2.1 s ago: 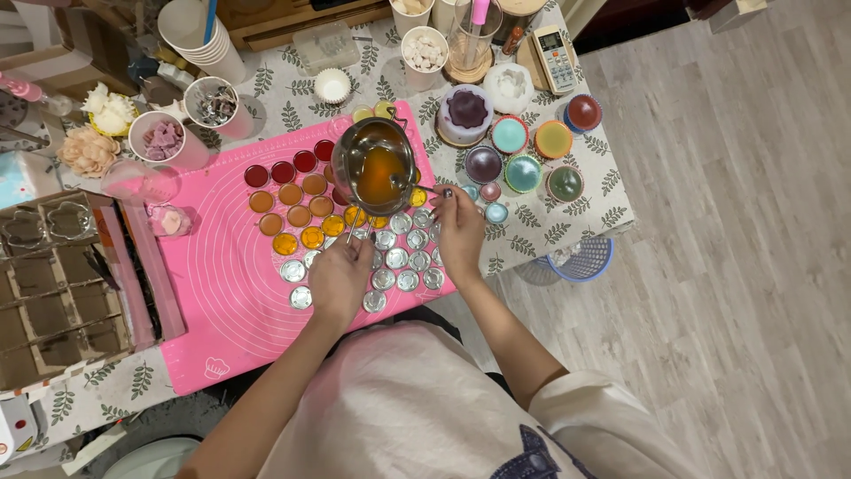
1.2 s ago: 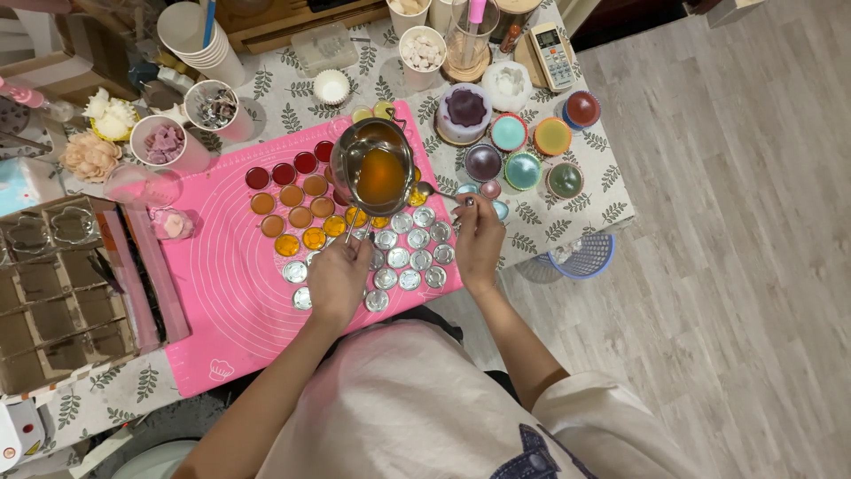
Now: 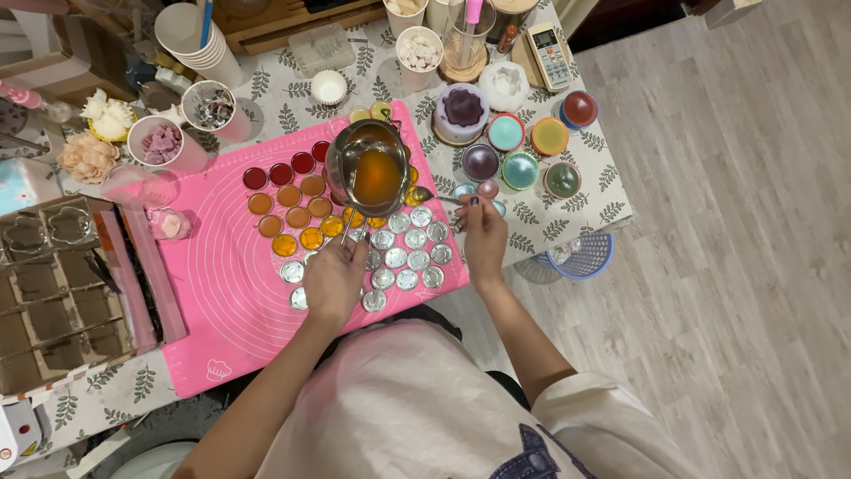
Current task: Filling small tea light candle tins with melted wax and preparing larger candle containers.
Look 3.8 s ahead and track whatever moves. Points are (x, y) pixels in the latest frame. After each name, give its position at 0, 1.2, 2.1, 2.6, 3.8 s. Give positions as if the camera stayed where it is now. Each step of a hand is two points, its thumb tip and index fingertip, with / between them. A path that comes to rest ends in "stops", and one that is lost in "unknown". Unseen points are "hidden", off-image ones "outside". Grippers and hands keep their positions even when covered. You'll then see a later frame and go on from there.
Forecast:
steel wax melting pot: (368, 168) (366, 169) (369, 167) (365, 166) (190, 245)
metal spoon: (445, 198) (444, 197) (437, 193) (448, 198) (425, 227)
left hand: (364, 244)/(355, 258) (362, 245)/(354, 259) (364, 245)/(356, 257) (362, 245)/(353, 259) (218, 330)/(225, 352)
right hand: (475, 202)/(460, 200) (473, 201)/(459, 199) (476, 193)/(462, 193) (480, 200)/(466, 197) (467, 233)/(453, 231)

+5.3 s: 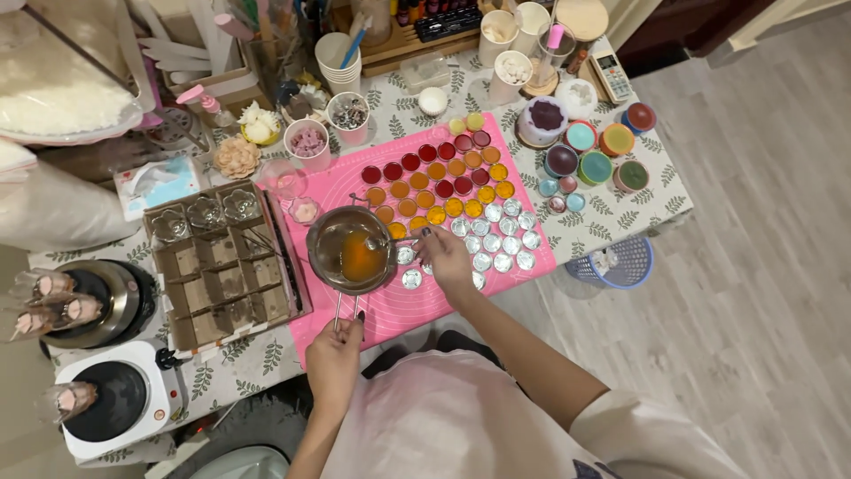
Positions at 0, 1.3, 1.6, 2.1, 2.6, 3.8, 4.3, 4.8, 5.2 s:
metal spoon: (402, 241) (432, 248) (407, 244) (424, 250) (432, 243) (428, 244) (402, 251) (428, 251) (420, 243)
right hand: (426, 233)/(414, 234) (463, 248)/(450, 246) (430, 242)/(417, 242) (455, 245)/(441, 248) (460, 242)/(447, 242) (448, 246)/(440, 242) (429, 245)/(417, 247) (459, 247)/(447, 247) (445, 246)/(435, 243)

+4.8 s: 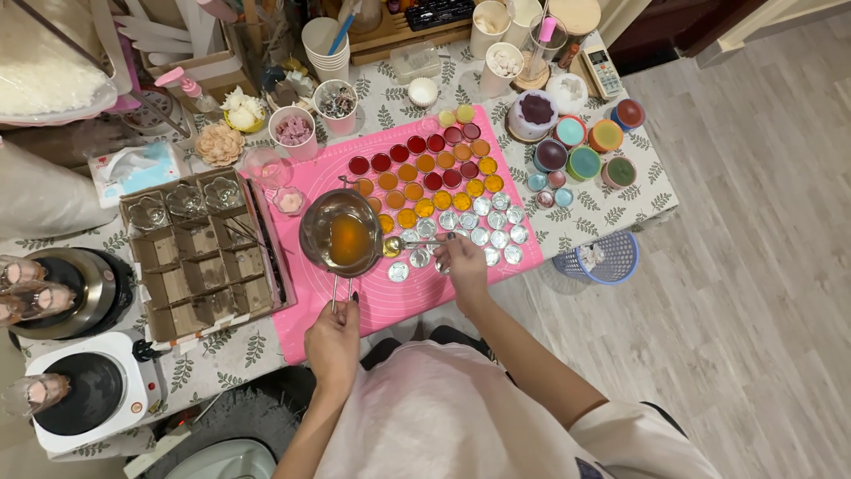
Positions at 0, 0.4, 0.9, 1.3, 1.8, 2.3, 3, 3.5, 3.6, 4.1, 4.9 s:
steel wax melting pot: (340, 233) (346, 233) (349, 232) (341, 235) (342, 233) (343, 234) (345, 234) (347, 234) (347, 234) (339, 236) (380, 225)
metal spoon: (419, 243) (411, 235) (392, 244) (423, 245) (395, 230) (395, 242) (413, 235) (392, 245) (397, 246) (421, 249) (422, 238)
left hand: (353, 303)/(349, 313) (357, 303)/(353, 315) (359, 305)/(356, 316) (351, 306)/(346, 317) (351, 304)/(348, 316) (353, 305)/(348, 316) (353, 305)/(348, 316) (354, 305)/(349, 317) (354, 305)/(349, 319) (351, 308)/(347, 319) (376, 298)/(369, 308)
right hand: (449, 239)/(437, 239) (436, 238)/(426, 235) (425, 238)/(413, 239) (452, 245)/(440, 242) (421, 231)/(410, 228) (428, 237)/(417, 238) (438, 233)/(426, 233) (424, 237)/(412, 240) (430, 239)/(418, 241) (447, 247)/(434, 246) (447, 236)/(434, 236)

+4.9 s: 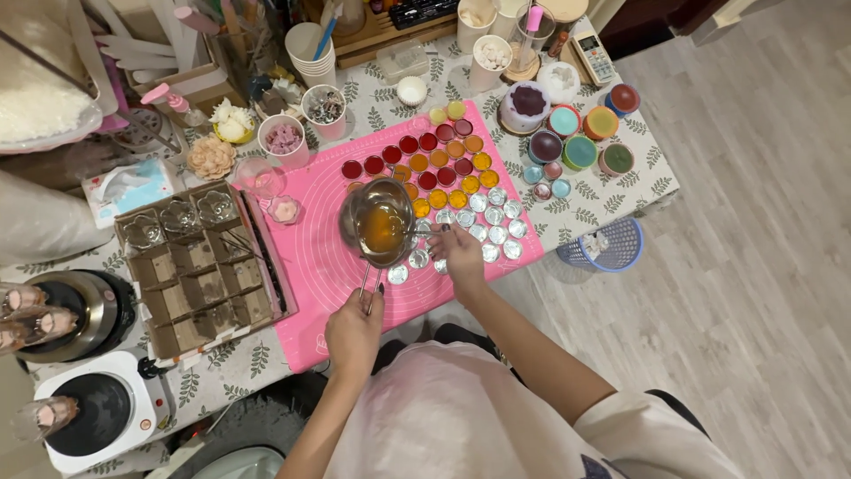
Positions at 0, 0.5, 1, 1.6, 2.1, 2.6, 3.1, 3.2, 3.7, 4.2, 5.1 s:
steel wax melting pot: (378, 222) (365, 219) (370, 217) (365, 217) (367, 218) (365, 216) (365, 218) (366, 219) (367, 222) (361, 221) (359, 221)
metal spoon: (420, 233) (438, 239) (413, 228) (435, 238) (414, 222) (427, 232) (425, 227) (417, 222) (422, 233) (436, 229) (433, 234)
right hand: (445, 230)/(433, 230) (470, 237)/(457, 237) (439, 230)/(427, 225) (467, 237)/(454, 236) (440, 223)/(427, 221) (461, 231)/(448, 230) (453, 229)/(441, 226) (443, 225)/(431, 222) (456, 233)/(444, 231) stops

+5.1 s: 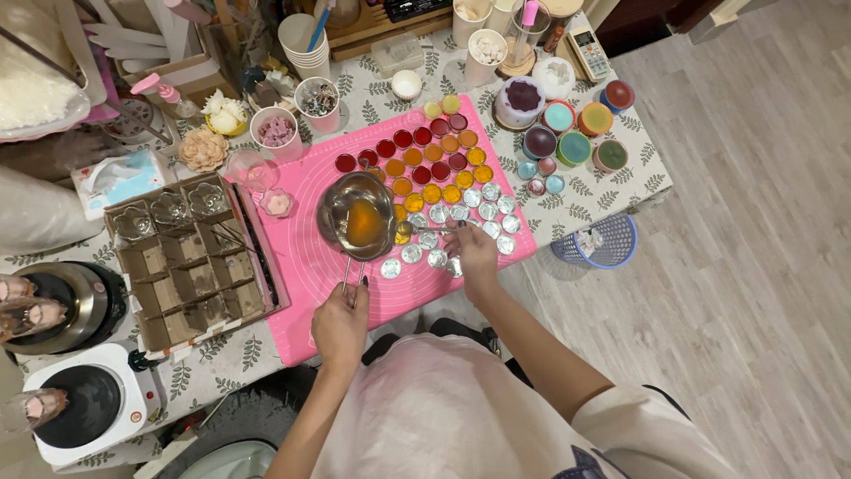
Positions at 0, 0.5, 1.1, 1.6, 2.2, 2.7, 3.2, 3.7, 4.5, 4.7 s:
steel wax melting pot: (356, 216) (369, 217) (357, 213) (357, 212) (367, 210) (353, 208) (385, 203) (395, 199) stops
metal spoon: (431, 229) (413, 218) (429, 229) (419, 217) (408, 223) (435, 230) (443, 209) (454, 214) (463, 219) (463, 218)
left hand: (363, 287)/(357, 301) (371, 289)/(362, 301) (363, 285)/(356, 296) (362, 284)/(356, 295) (368, 282)/(360, 293) (358, 279)/(350, 290) (382, 274)/(374, 285) (386, 270)/(378, 278) stops
right hand: (461, 226)/(447, 226) (435, 215)/(424, 215) (462, 225)/(448, 227) (447, 217)/(433, 216) (441, 220)/(429, 222) (457, 227)/(445, 227) (475, 209)/(460, 210) (484, 217)/(469, 216) (495, 221)/(479, 220) (497, 222)/(482, 221)

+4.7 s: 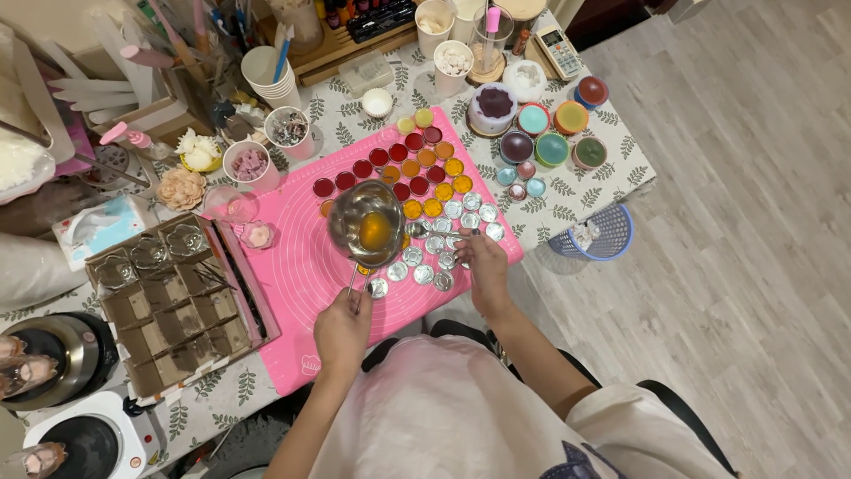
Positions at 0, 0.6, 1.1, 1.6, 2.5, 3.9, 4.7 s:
steel wax melting pot: (367, 224) (339, 224) (370, 217) (386, 209) (399, 208) stops
metal spoon: (441, 233) (454, 230) (459, 229) (453, 231) (453, 232) (468, 234) (436, 219)
left hand: (366, 294)/(360, 303) (347, 296)/(344, 312) (370, 286)/(364, 302) (381, 279)/(374, 287) stops
right hand: (475, 234)/(461, 233) (486, 234)/(474, 232) (492, 231)/(477, 229) (477, 235)/(463, 232) (475, 240)/(464, 234) (498, 240)/(482, 237) (458, 218)/(442, 218)

